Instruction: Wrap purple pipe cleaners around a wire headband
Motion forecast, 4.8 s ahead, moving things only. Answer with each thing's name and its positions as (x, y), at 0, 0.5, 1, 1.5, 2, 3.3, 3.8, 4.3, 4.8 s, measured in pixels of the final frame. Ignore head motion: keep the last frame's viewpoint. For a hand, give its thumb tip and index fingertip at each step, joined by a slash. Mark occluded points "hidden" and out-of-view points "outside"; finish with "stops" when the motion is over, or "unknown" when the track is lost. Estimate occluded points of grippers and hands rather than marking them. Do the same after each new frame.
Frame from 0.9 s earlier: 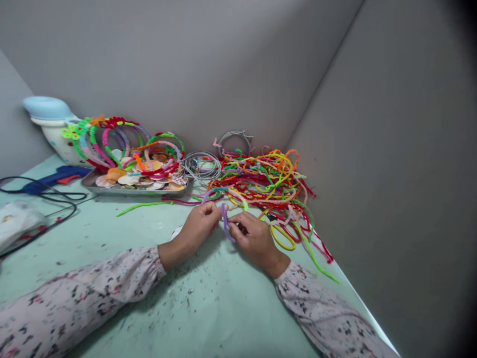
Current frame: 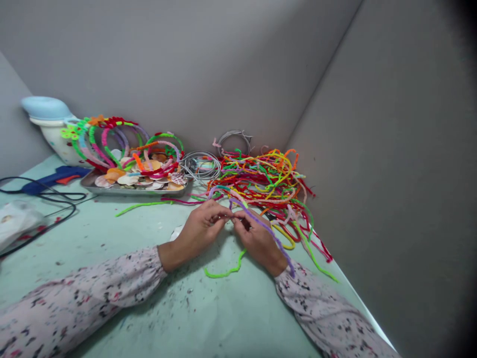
purple pipe cleaner: (262, 223) (286, 206) (283, 202) (266, 219) (279, 197) (240, 174) (237, 172) stops
partly wrapped wire headband: (231, 193) (249, 176) (244, 177) (233, 185) (235, 187) (240, 179) stops
left hand: (226, 218)/(233, 216) (245, 262)/(251, 262) (225, 213)/(233, 211) (225, 212)/(235, 207) (224, 210)/(232, 205) (223, 212)/(228, 215) stops
right hand: (235, 219)/(231, 217) (254, 201)/(251, 199) (247, 200)/(245, 197) (237, 211)/(232, 209) (237, 213)/(232, 209) (235, 217)/(230, 213) stops

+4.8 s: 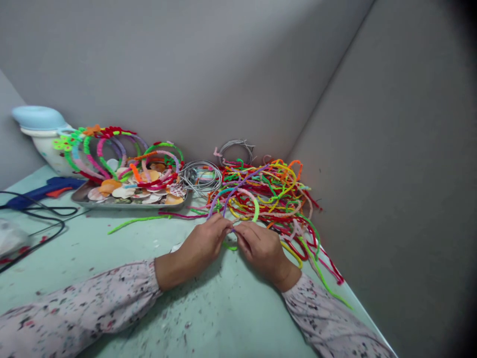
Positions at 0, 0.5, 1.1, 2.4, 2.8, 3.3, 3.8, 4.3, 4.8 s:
purple pipe cleaner: (238, 186) (236, 193) (227, 195) (222, 201) (219, 198) (220, 210) (213, 215) (183, 267) (183, 262)
partly wrapped wire headband: (243, 191) (245, 193) (246, 193) (249, 192) (249, 191) (248, 191) (242, 192) (238, 199) (234, 205)
left hand: (227, 230)/(232, 234) (228, 230)/(236, 227) (224, 231)/(236, 221) (225, 233)/(236, 225) (228, 237)/(238, 232) (227, 250)/(242, 251) (227, 234)/(245, 223) (228, 228)/(239, 227) (231, 226)/(233, 227)
right hand: (240, 236)/(232, 229) (242, 233)/(235, 226) (252, 225)/(247, 221) (255, 219)/(252, 216) (255, 219)/(251, 216) (258, 219)/(255, 215) (255, 224)/(251, 221) (249, 226)/(244, 224) (241, 233)/(236, 228)

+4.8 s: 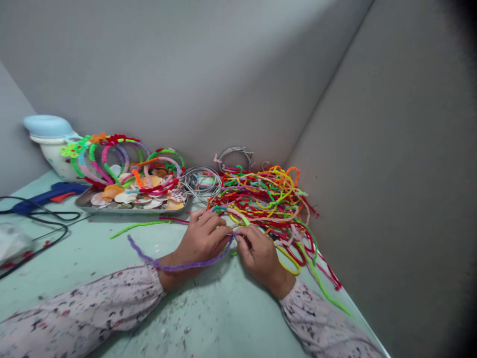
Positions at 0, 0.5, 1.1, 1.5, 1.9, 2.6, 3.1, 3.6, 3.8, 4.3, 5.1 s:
purple pipe cleaner: (183, 266) (189, 259) (190, 248) (190, 243) (190, 240) (186, 219) (185, 218) (186, 218) (187, 218) (180, 215) (220, 184)
left hand: (230, 232)/(231, 232) (231, 235)/(231, 234) (229, 238)/(227, 241) (232, 237)/(226, 241) (230, 237)/(226, 238) (230, 237)/(226, 241) (229, 234)/(223, 244) (229, 236)/(230, 235) stops
right hand: (239, 238)/(234, 233) (239, 239)/(233, 235) (238, 243)/(232, 238) (238, 243)/(231, 238) (237, 243)/(229, 235) (238, 244)/(230, 238) (236, 246)/(228, 241) (240, 239)/(234, 233) stops

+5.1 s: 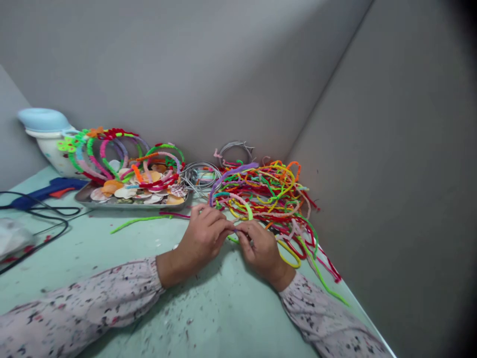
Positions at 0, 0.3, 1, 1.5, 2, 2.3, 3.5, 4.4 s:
purple pipe cleaner: (221, 179) (218, 173) (222, 183) (222, 185) (222, 186) (222, 184) (223, 211) (183, 265)
partly wrapped wire headband: (236, 197) (236, 198) (239, 196) (238, 197) (237, 199) (239, 198) (248, 196) (236, 204)
right hand: (240, 234)/(234, 230) (240, 235)/(234, 229) (240, 236)/(233, 231) (240, 238)/(232, 232) (239, 236)/(232, 229) (240, 235)/(233, 228) (253, 223)/(249, 218) (242, 234)/(236, 228)

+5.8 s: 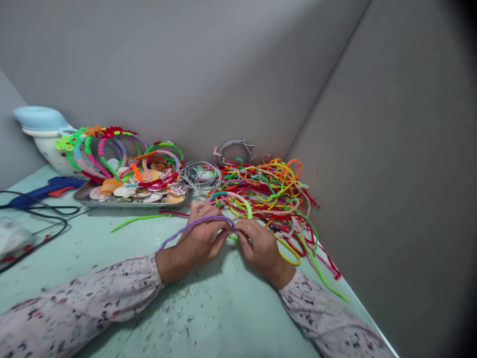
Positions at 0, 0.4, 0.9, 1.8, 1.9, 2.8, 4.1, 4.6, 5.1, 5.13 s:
purple pipe cleaner: (198, 222) (197, 221) (193, 206) (194, 204) (193, 205) (183, 204) (219, 184) stops

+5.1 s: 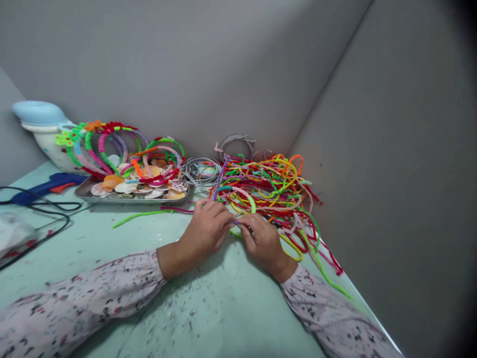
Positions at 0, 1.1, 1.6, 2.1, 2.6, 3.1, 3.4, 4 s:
purple pipe cleaner: (219, 182) (222, 210) (197, 262) (190, 265) (190, 266) (195, 250) (198, 246) (203, 223)
partly wrapped wire headband: (239, 191) (246, 191) (238, 204) (235, 203) (235, 201) (236, 201) (236, 200) (237, 197)
left hand: (231, 223)/(234, 220) (231, 224)/(239, 231) (225, 220)/(240, 217) (232, 223)/(233, 222) (233, 225)/(233, 222) (233, 225)/(232, 222) (232, 225)/(232, 224) (233, 226)/(230, 227)
right hand: (243, 227)/(236, 223) (254, 216)/(250, 212) (250, 220)/(245, 217) (243, 227)/(237, 223) stops

